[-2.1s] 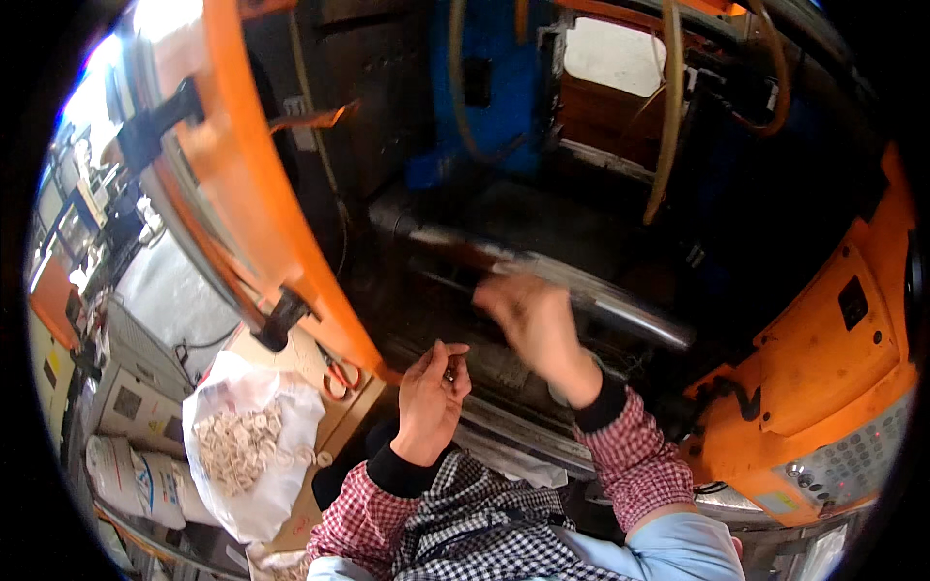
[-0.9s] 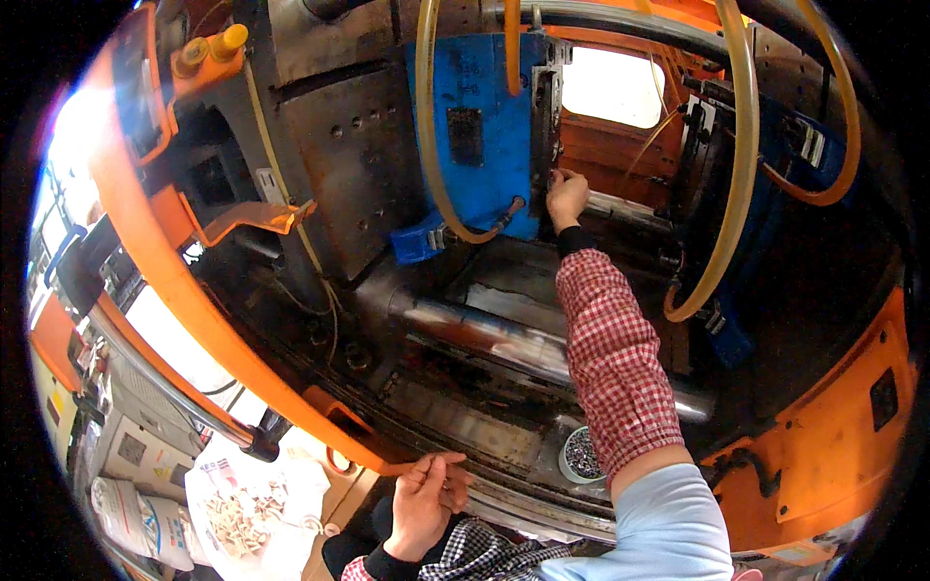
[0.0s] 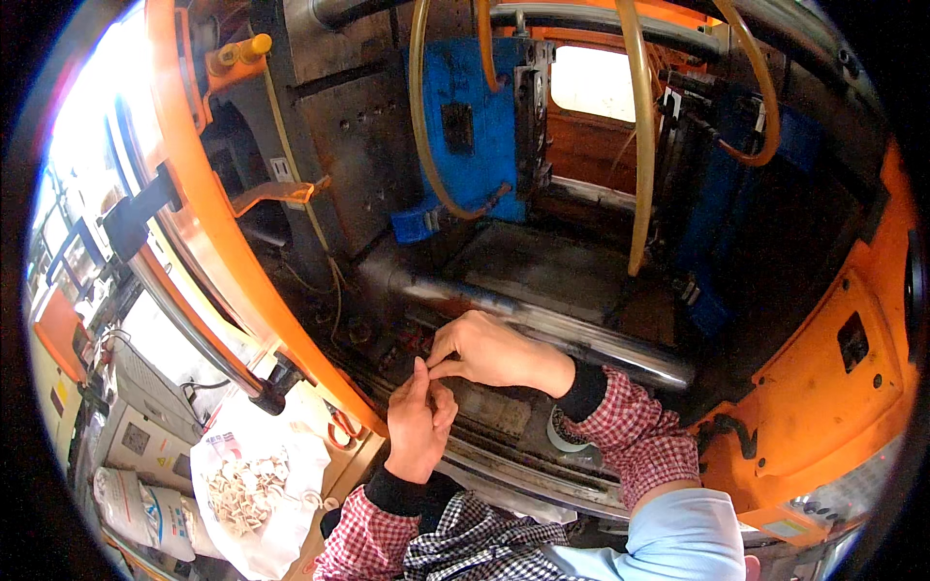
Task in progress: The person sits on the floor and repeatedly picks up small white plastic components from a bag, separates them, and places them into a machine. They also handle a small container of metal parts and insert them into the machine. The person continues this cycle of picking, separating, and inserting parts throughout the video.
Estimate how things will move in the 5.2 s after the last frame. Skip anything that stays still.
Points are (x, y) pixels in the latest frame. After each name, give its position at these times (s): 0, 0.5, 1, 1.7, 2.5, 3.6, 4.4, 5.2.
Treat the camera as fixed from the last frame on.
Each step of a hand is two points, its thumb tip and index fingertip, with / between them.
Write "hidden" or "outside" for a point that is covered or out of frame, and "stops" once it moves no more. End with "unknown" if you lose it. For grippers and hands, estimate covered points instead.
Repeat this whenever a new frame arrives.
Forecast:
handful of small metal inserts: (432, 395) (443, 430) (441, 440) (427, 416) hidden hidden hidden hidden
left hand: (416, 361)/(446, 376) (433, 393)/(461, 404) (432, 406)/(459, 415) (410, 388)/(444, 409) (437, 424)/(452, 409) (450, 415)/(461, 410) (386, 393)/(421, 389) (245, 389)/(219, 374)
right hand: (437, 376)/(433, 361) (540, 146)/(544, 146) (539, 141)/(543, 142) (441, 386)/(440, 371) (548, 115)/(550, 113) (550, 129)/(551, 116) (436, 357)/(433, 347) (542, 88)/(546, 90)

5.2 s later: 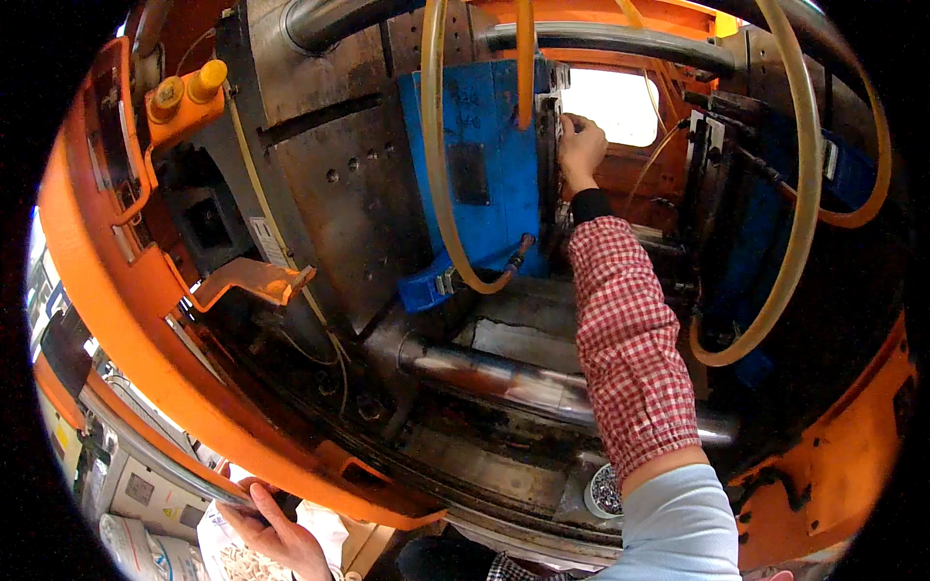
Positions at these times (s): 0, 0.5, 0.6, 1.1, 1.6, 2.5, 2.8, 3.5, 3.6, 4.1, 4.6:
orange sliding safety door: (131, 334) (131, 334) (131, 334) (143, 319) (192, 256) (525, 471) (502, 477) (393, 433) stops
white plastic runner with discs: (329, 573) (329, 573) (329, 573) (329, 573) (329, 573) (329, 573) (329, 573) (318, 567) outside outside outside
left hand: (247, 488)/(217, 467) (249, 492)/(212, 477) (248, 492)/(211, 478) (262, 482)/(260, 470) (322, 514)/(327, 509) unknown
right hand: (564, 116)/(568, 118) (566, 113)/(570, 115) (564, 116)/(568, 116) (562, 142)/(560, 119) outside outside outside (309, 547)/(313, 544) (313, 563)/(313, 569) outside outside

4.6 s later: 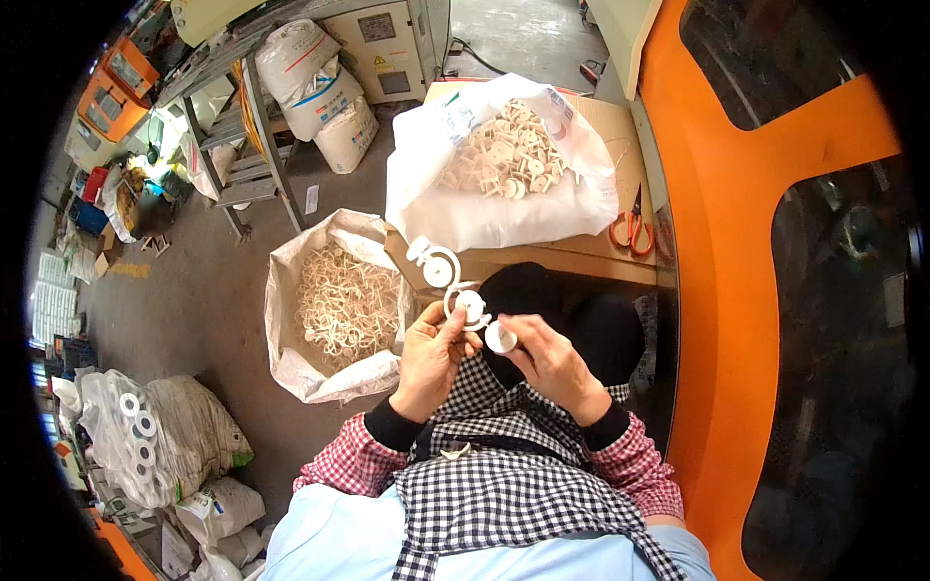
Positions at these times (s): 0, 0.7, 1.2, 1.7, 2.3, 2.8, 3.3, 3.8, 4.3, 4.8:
white plastic runner with discs: (458, 295) (405, 260) (442, 278) (469, 301) (482, 281) (475, 290) (464, 336) (431, 356) (439, 348) (412, 380)
left hand: (457, 308)/(467, 301) (420, 286)/(424, 279) (454, 305)/(468, 308) (434, 299)/(443, 286) (464, 296)/(465, 295) (462, 304)/(443, 282) (457, 303)/(460, 303) (430, 327)/(430, 326) (439, 304)/(446, 306) (399, 341)/(407, 340)
right hand: (503, 349)/(510, 315) (442, 259)/(434, 250) (479, 326)/(474, 307) (471, 237)/(465, 257) (497, 252)/(488, 244) (495, 271)/(488, 269) (467, 304)/(462, 295) (450, 325)/(439, 320) (460, 290)/(453, 277) (376, 260)/(375, 245)

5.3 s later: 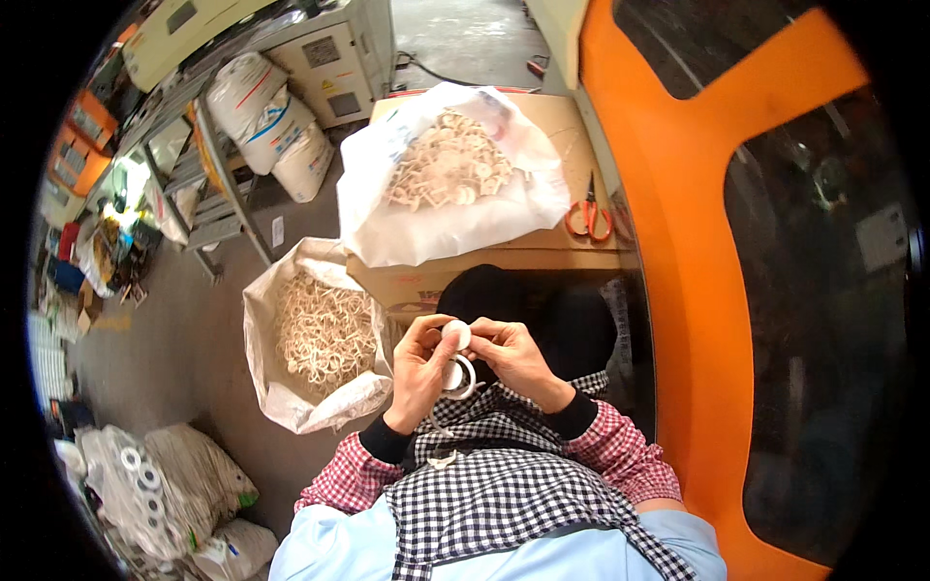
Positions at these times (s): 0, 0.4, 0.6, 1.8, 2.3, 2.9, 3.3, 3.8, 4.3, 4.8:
white plastic runner with discs: (456, 373) (500, 351) (487, 334) (459, 310) (433, 317) (446, 344) (391, 287) (404, 292) (381, 318) (316, 340)
white plastic disc with stem: hidden hidden hidden hidden hidden (459, 363) (429, 305) (457, 178) hidden hidden
white plastic disc with stem: hidden hidden hidden hidden hidden hidden hidden hidden (421, 333) (473, 341)
left hand: (455, 335)/(454, 321) (505, 298)/(519, 294) (486, 279)/(501, 275) (435, 334)/(439, 334) (420, 323)/(436, 318) (427, 353)/(432, 336) (390, 306)/(391, 294) (400, 307)/(401, 295) (388, 316)/(406, 321) (329, 351)/(327, 353)
right hand: (469, 336)/(455, 333) (520, 309)/(515, 302) (545, 255)/(545, 255) (475, 300)/(477, 309) (440, 339)/(439, 330) (450, 344)/(450, 349) (427, 291)/(417, 304) (458, 183)/(456, 199) (435, 344)/(411, 315) (476, 331)/(464, 352)

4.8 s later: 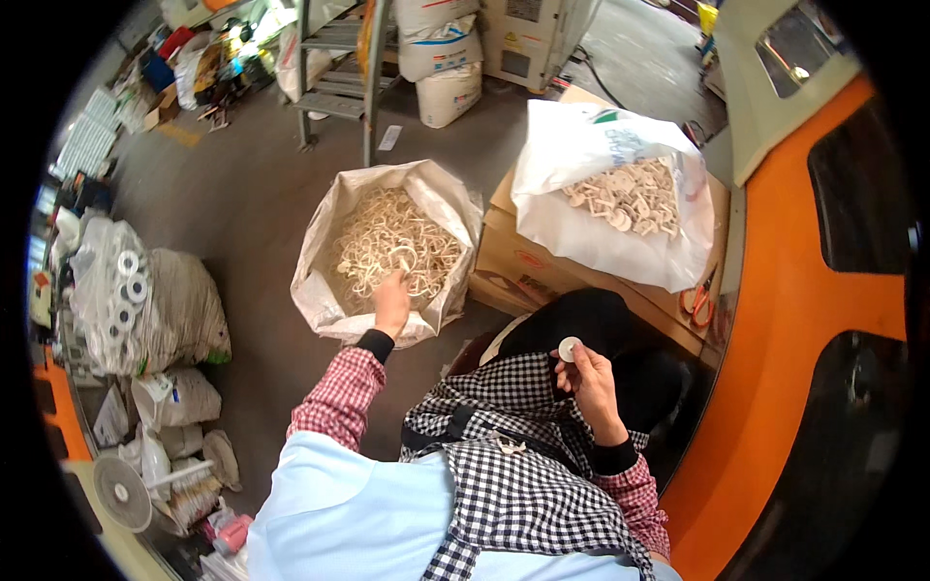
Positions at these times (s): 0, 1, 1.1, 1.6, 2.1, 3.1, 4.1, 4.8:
orange sliding safety door: (814, 356) (814, 356) (814, 356) (857, 499) hidden (907, 233) (857, 388) (857, 388)
white plastic runner with discs: hidden hidden hidden hidden hidden hidden (766, 464) (781, 479)
left hand: (409, 279)/(405, 279) outside outside outside (794, 491)/(789, 482) (828, 366)/(826, 357) (667, 385)/(669, 380) (663, 407)/(660, 404)
right hand: (581, 343)/(555, 355) (600, 349)/(590, 351) (600, 386)/(591, 385) (585, 561)/(587, 545) (791, 555)/(789, 538) unknown

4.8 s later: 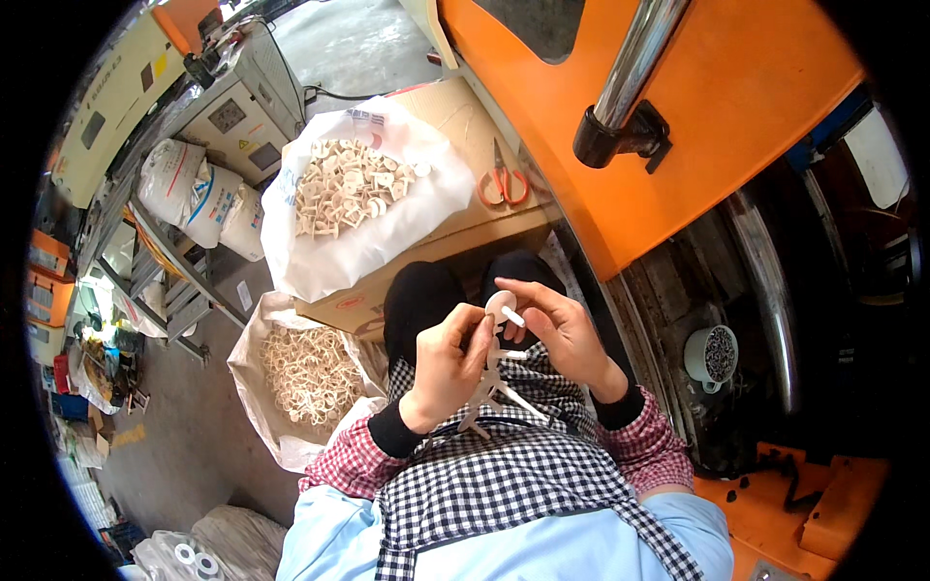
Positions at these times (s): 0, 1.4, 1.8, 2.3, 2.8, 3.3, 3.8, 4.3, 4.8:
white plastic runner with discs: (493, 366) (421, 278) (336, 198) (383, 209) (383, 209) (383, 209) (383, 209) (383, 209) hidden
handful of small metal inserts: hidden hidden hidden hidden (703, 351) (684, 333) (674, 333) (679, 338) (677, 319)
small metal insert: hidden hidden hidden hidden hidden hidden hidden (714, 340) (813, 177)
left hand: (490, 323)/(489, 322) (387, 240)/(394, 248) (326, 193)/(324, 197) (589, 314)/(591, 313) (713, 318)/(716, 343) (701, 308)/(704, 329) (690, 314)/(697, 326) (692, 329)/(698, 335) (695, 304)/(698, 309)
right hand: (520, 317)/(504, 283) (526, 285)/(523, 271) (706, 362)/(714, 349) (711, 359)/(716, 352) (722, 358)/(726, 350) (717, 358)/(723, 346) (711, 355)/(715, 349) (721, 347)/(725, 341) (819, 177)/(816, 177)

